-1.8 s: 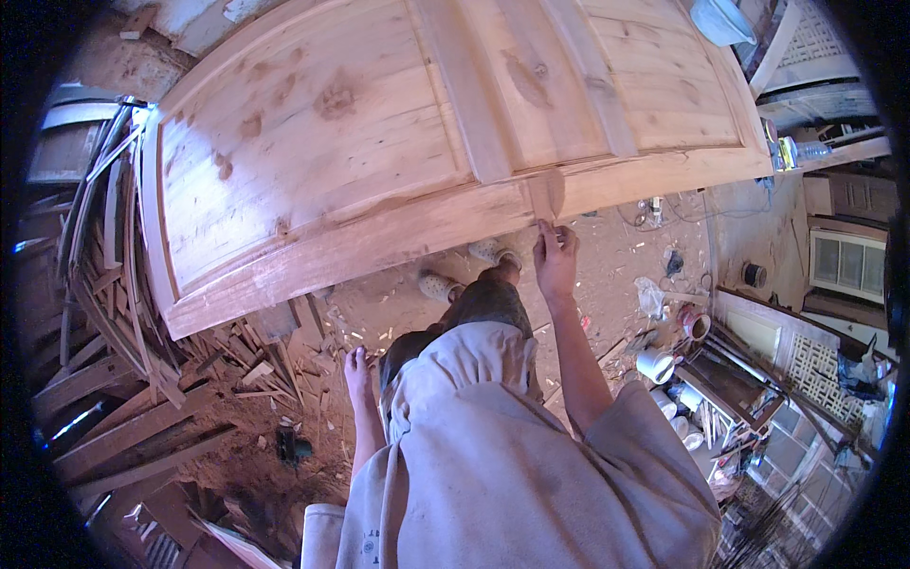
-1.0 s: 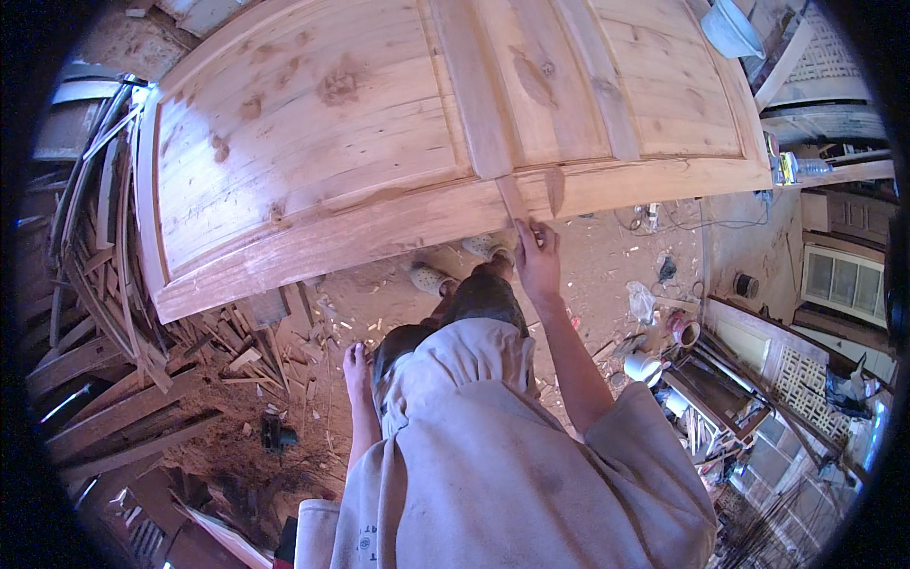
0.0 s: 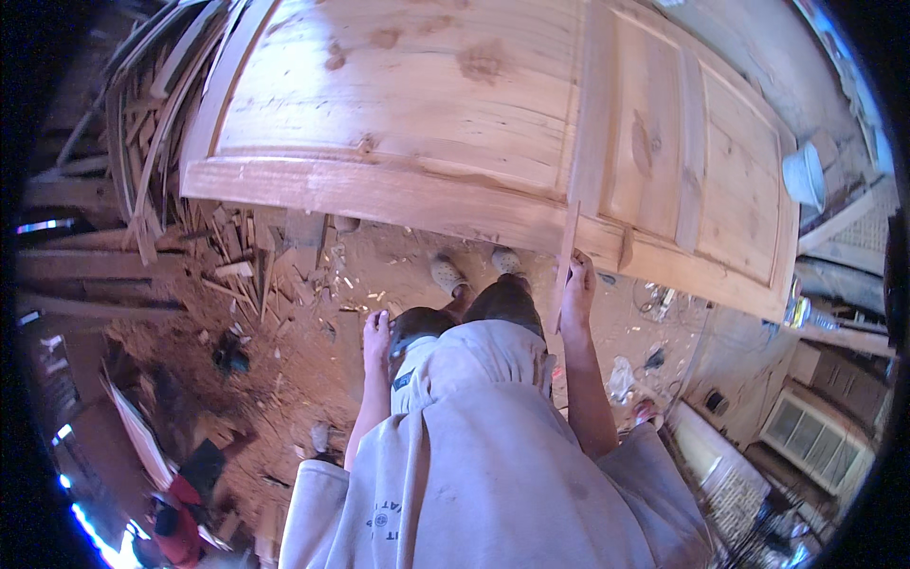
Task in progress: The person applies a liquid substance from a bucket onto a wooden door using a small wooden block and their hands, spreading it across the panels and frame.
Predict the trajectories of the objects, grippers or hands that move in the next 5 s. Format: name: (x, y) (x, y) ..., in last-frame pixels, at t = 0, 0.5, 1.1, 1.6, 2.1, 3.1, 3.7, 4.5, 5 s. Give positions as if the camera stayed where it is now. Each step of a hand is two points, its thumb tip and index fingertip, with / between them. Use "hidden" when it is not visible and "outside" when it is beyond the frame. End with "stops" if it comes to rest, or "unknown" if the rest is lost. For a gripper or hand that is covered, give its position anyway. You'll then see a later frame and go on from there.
small flat wooden strip: (564, 265) (531, 240) (504, 234) (487, 212) (444, 238) (419, 396) (434, 387) (440, 383) (448, 385)
left hand: (384, 312)/(386, 311) (387, 353)/(392, 351) (448, 375)/(450, 375) (436, 375)/(440, 372) (447, 378)/(451, 374) (403, 421)/(403, 414) (417, 411)/(418, 405) (423, 406)/(423, 399) (427, 408)/(428, 402)
right hand: (574, 261)/(570, 256) (540, 262)/(525, 244) (526, 255)/(503, 236) (503, 232)/(485, 213) (467, 250)/(446, 234) (466, 269)/(449, 225) unknown

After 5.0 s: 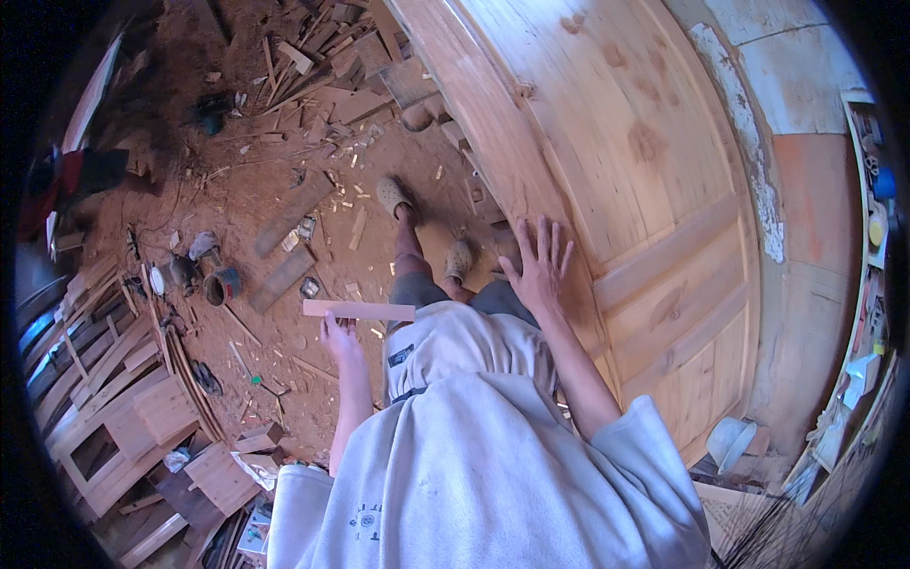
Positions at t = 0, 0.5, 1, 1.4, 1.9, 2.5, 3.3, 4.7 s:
small flat wooden strip: (358, 310) (383, 284) (499, 245) (545, 275) (525, 230) (536, 238) (353, 293) (346, 318)
left hand: (325, 311)/(328, 308) (350, 283)/(356, 282) (493, 248)/(492, 252) (360, 263)/(365, 261) (347, 315)/(353, 314) (341, 317)/(346, 316) (312, 300)/(318, 292) (310, 328)/(312, 321)
right hand: (506, 258)/(526, 221) (474, 268)/(488, 218) (518, 285)/(522, 253) (547, 306)/(552, 280) (532, 265)/(533, 234) (537, 270)/(543, 241) (479, 209)/(503, 169) (497, 229)/(510, 197)

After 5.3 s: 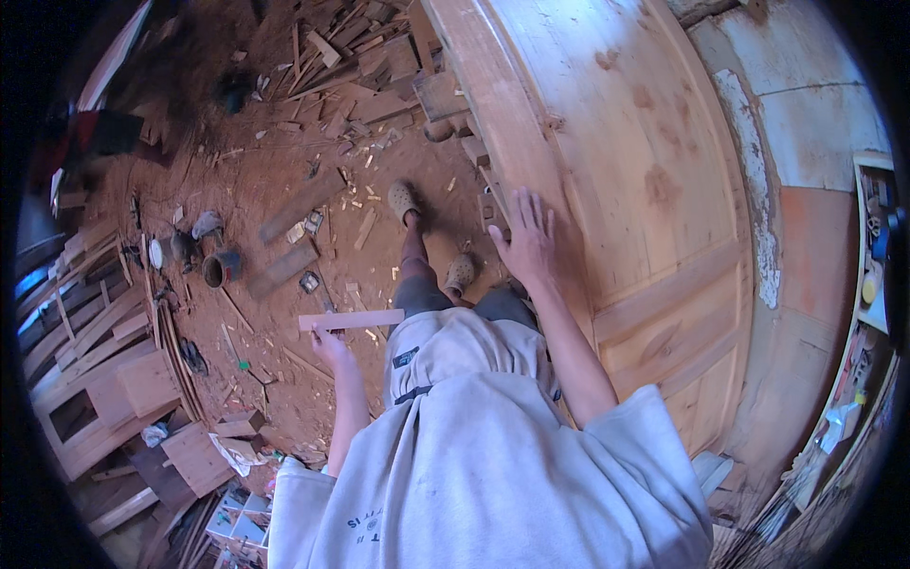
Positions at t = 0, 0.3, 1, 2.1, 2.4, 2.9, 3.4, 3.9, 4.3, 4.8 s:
small flat wooden strip: (351, 319) (349, 313) (497, 270) (537, 271) (539, 264) (534, 269) (526, 234) (514, 206) (507, 179) (493, 144)
left hand: (314, 323)/(317, 316) (311, 315)/(314, 308) (467, 258)/(470, 261) (503, 262)/(499, 266) (505, 254)/(505, 256) (504, 259)/(503, 263) (496, 215)/(495, 219) (486, 186)/(484, 191) (478, 156)/(476, 163) (465, 123)/(464, 130)
right hand: (500, 229)/(521, 197) (499, 232)/(521, 198) (533, 309)/(538, 282) (570, 287)/(570, 267) (573, 285)/(573, 265) (572, 290)/(570, 272) (562, 261)/(560, 241) (551, 233)/(551, 216) (539, 205)/(540, 190) (523, 178)/(526, 160)

